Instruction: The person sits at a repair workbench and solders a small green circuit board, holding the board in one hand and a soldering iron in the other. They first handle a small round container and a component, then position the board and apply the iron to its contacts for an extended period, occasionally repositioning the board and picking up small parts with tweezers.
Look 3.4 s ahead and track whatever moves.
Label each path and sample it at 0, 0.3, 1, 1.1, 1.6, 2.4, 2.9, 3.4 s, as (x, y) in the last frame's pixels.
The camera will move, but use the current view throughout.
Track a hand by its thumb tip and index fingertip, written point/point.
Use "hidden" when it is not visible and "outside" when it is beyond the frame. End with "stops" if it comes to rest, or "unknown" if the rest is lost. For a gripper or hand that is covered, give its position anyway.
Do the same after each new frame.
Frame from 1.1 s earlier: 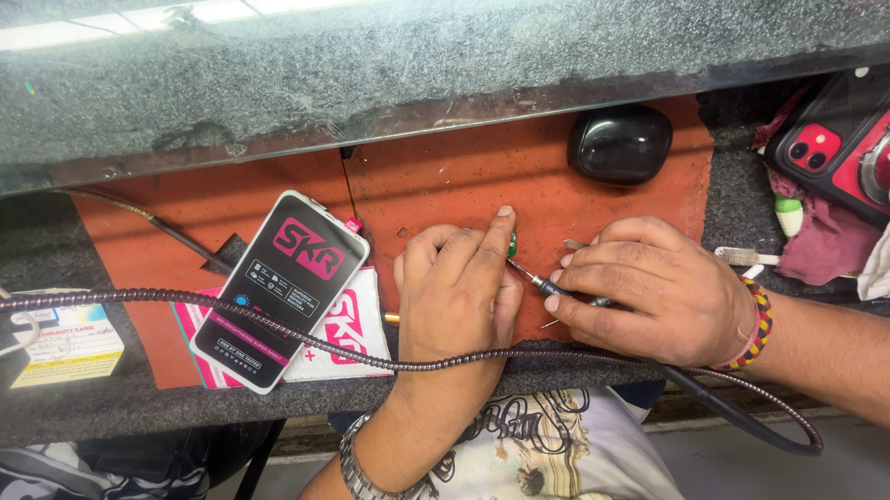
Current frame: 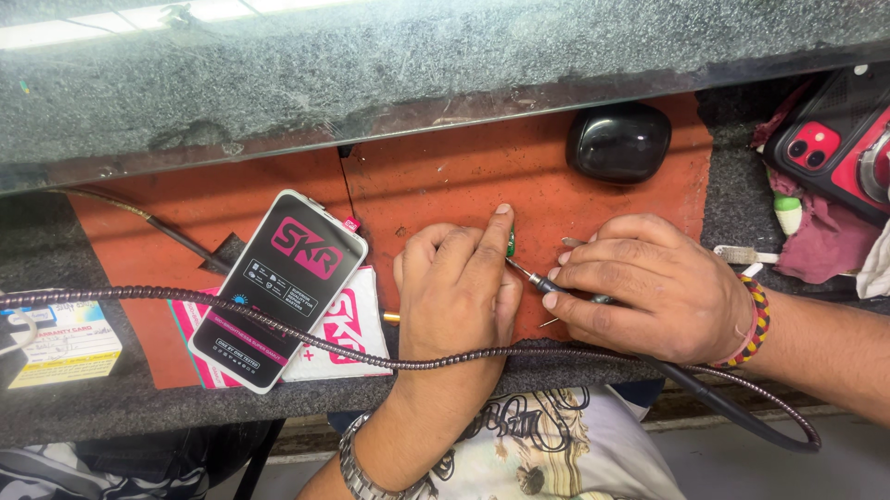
black-handled soldering iron: (595, 299) (595, 299) (594, 299) (594, 299) (595, 299) (613, 318) (633, 331) (460, 450)
left hand: (508, 278)/(505, 209) (509, 277)/(506, 208) (508, 277)/(505, 208) (508, 277)/(505, 208) (509, 277)/(506, 208) (498, 275)/(506, 211) (494, 359)/(476, 285) outside
right hand: (566, 316)/(555, 293) (564, 316)/(555, 295) (567, 319)/(555, 295) (564, 319)/(553, 295) (563, 315)/(556, 296) (577, 301)/(575, 300) (592, 311)/(589, 296) (462, 426)/(422, 367)

